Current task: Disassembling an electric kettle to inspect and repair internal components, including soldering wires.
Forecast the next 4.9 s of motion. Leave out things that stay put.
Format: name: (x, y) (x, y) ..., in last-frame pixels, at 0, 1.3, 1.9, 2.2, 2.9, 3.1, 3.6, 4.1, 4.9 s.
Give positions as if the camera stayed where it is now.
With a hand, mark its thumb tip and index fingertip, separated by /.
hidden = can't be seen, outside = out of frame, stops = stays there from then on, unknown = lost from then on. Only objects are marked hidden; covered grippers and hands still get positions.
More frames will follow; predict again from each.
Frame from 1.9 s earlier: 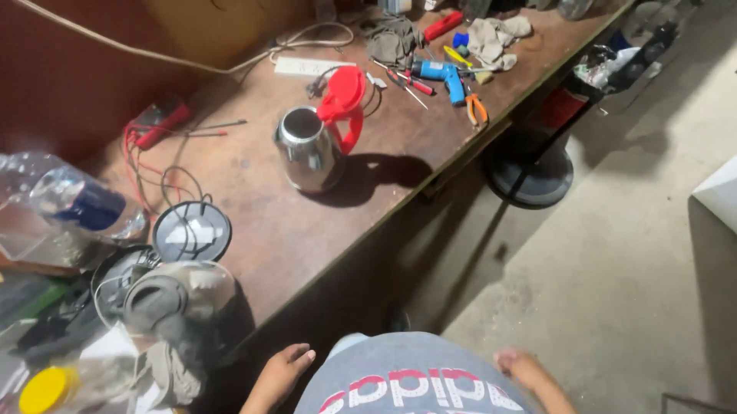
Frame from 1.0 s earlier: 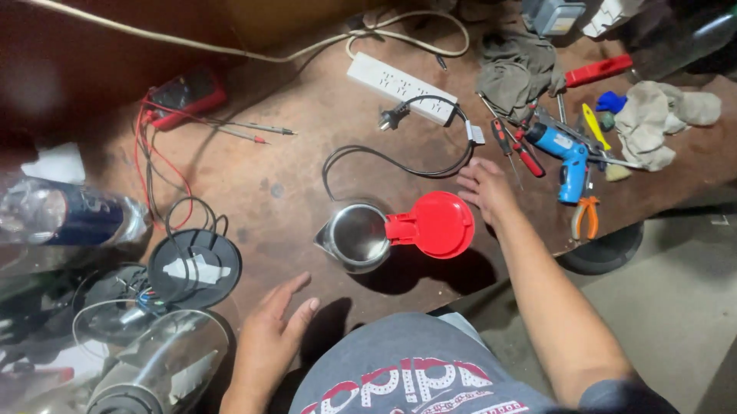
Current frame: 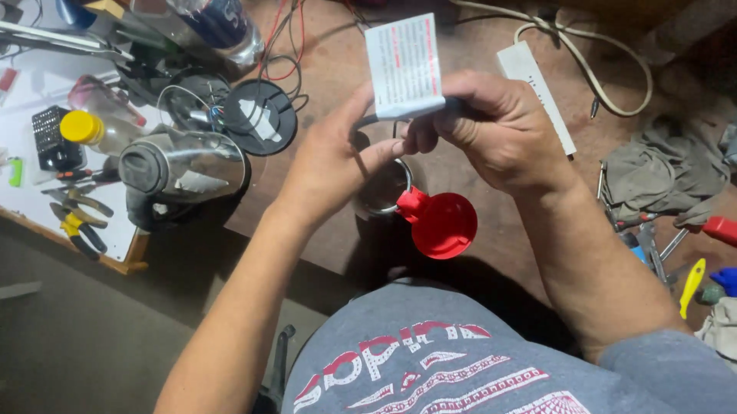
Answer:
steel kettle with red lid and handle: (389, 190) (389, 190) (384, 185) (433, 166) (448, 192) (463, 188) (330, 278) (272, 401) outside
round kettle base with cord, plug and tag: hidden hidden (340, 214) (340, 214) (365, 208) (361, 214) outside outside outside
left hand: (406, 147)/(397, 91) (294, 131)/(316, 132) (268, 144)/(284, 147) (340, 194)/(335, 188) (369, 204)/(362, 196) (371, 214)/(366, 196) outside outside outside
right hand: (440, 126)/(420, 114) (390, 283)/(381, 250) (400, 270)/(400, 225) (464, 256)/(478, 208) (492, 266)/(486, 222) (502, 267)/(491, 214) (403, 335)/(381, 289) (332, 401)/(285, 364) outside

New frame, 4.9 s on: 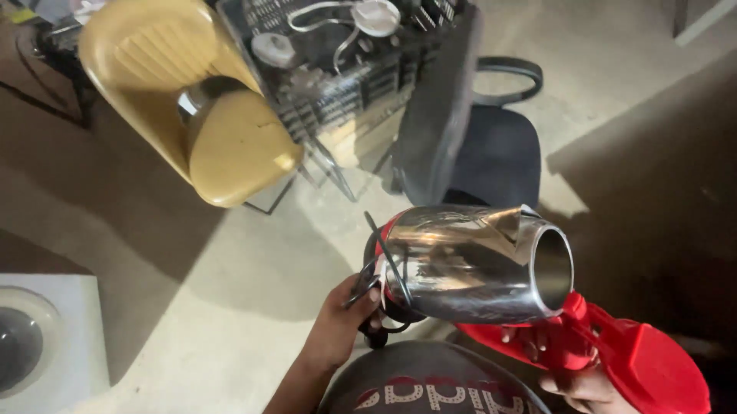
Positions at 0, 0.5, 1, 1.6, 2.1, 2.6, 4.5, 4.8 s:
steel kettle with red lid and handle: (472, 265) (333, 152) (310, 61) outside outside (288, 2) (288, 2) hidden
round kettle base with cord, plug and tag: (380, 270) (247, 175) (228, 72) (314, 46) (323, 56) (323, 56) hidden hidden
left hand: (378, 287)/(378, 298) (258, 196)/(263, 199) (235, 83)/(241, 87) (311, 41)/(315, 52) (269, 17)/(278, 47) (220, 72)/(234, 90) unknown
right hand: (526, 349)/(540, 321) (373, 226)/(369, 186) (344, 94)/(342, 82) outside outside (307, 58)/(321, 58) unknown

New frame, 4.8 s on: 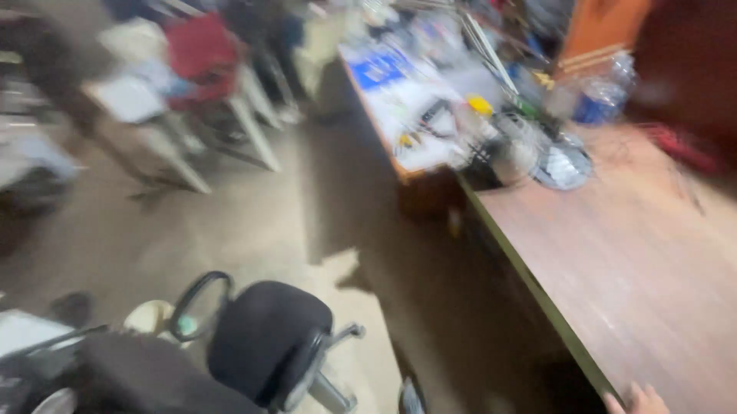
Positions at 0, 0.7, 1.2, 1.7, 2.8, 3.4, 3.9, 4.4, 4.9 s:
steel kettle with dark gray lid and handle: (510, 152) (510, 152) (516, 153) (512, 163) (585, 225) (587, 217) (588, 211) stops
left hand: (377, 398)/(377, 392) (439, 234)/(440, 240) (508, 139)/(499, 111) (505, 132)/(497, 132) (561, 193)/(557, 216) (569, 182)/(563, 208) (572, 175)/(567, 201) (571, 176)/(568, 199) (559, 172)/(556, 188)
right hand: (599, 391)/(628, 398) (599, 373)/(651, 370) (612, 404)/(656, 396) (616, 257)/(626, 261) (662, 191)/(650, 188) (649, 193)/(654, 184) (640, 195)/(646, 183) (635, 199)/(646, 187) (629, 220)/(652, 202)

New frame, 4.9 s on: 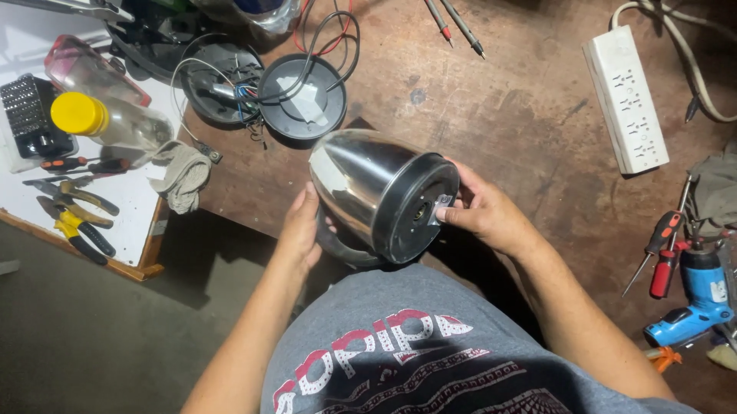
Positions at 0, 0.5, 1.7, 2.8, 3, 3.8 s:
steel kettle with dark gray lid and handle: (380, 195) (399, 176) (437, 186) stops
round dark kettle base with taped underside: (302, 97) (302, 97) (306, 90) (343, 180) stops
left hand: (313, 181)/(328, 183) (353, 202)/(331, 165) (293, 113)/(305, 92) (316, 178)/(303, 205) (311, 180)/(298, 204) (309, 189)/(309, 185)
right hand: (435, 217)/(438, 153) (459, 179)/(448, 168) (506, 154)/(525, 134) (502, 154)/(524, 136) (498, 151)/(521, 137) (498, 148)/(519, 135)

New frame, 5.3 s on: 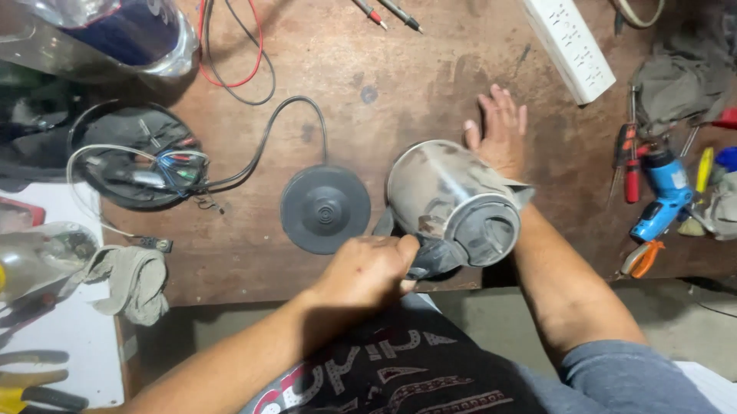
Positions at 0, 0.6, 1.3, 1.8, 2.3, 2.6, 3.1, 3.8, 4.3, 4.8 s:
steel kettle with dark gray lid and handle: (451, 201) (432, 190) (466, 240) (489, 329) outside outside outside outside outside outside
large gray-green rag: (682, 78) (682, 78) (728, 48) (438, 203) outside outside outside outside outside outside
left hand: (411, 288)/(406, 259) (419, 270)/(394, 256) (465, 297)/(451, 287) (500, 358)/(496, 377) outside outside outside outside outside outside
right hand: (468, 123)/(480, 97) (470, 125)/(478, 98) outside (438, 185)/(418, 195) outside outside outside outside outside (419, 324)/(421, 333)

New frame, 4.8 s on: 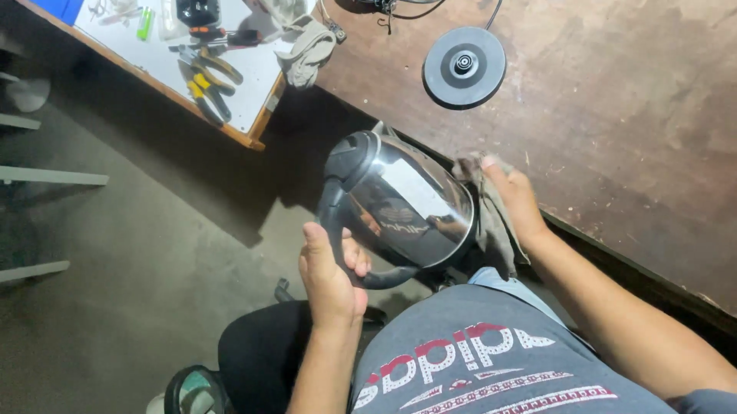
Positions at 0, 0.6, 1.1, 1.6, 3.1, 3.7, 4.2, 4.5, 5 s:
steel kettle with dark gray lid and handle: (401, 205) (443, 152) (566, 134) (608, 124) (578, 66) (584, 62) (582, 58) stops
large gray-green rag: (489, 213) (559, 179) outside stops
left hand: (304, 228)/(348, 237) (333, 156)/(385, 172) (476, 126)/(500, 154) (505, 80)/(516, 107) (614, 85)/(596, 42) (604, 36)/(585, 25) (618, 15)/(597, 17) (614, 2)/(597, 9) outside/(595, 18)
right hand: (482, 165)/(477, 186) (550, 196)/(580, 195) (643, 163)/(610, 136) (689, 141)/(736, 79) outside (591, 97)/(649, 25) (592, 89)/(639, 24) (697, 131)/outside outside

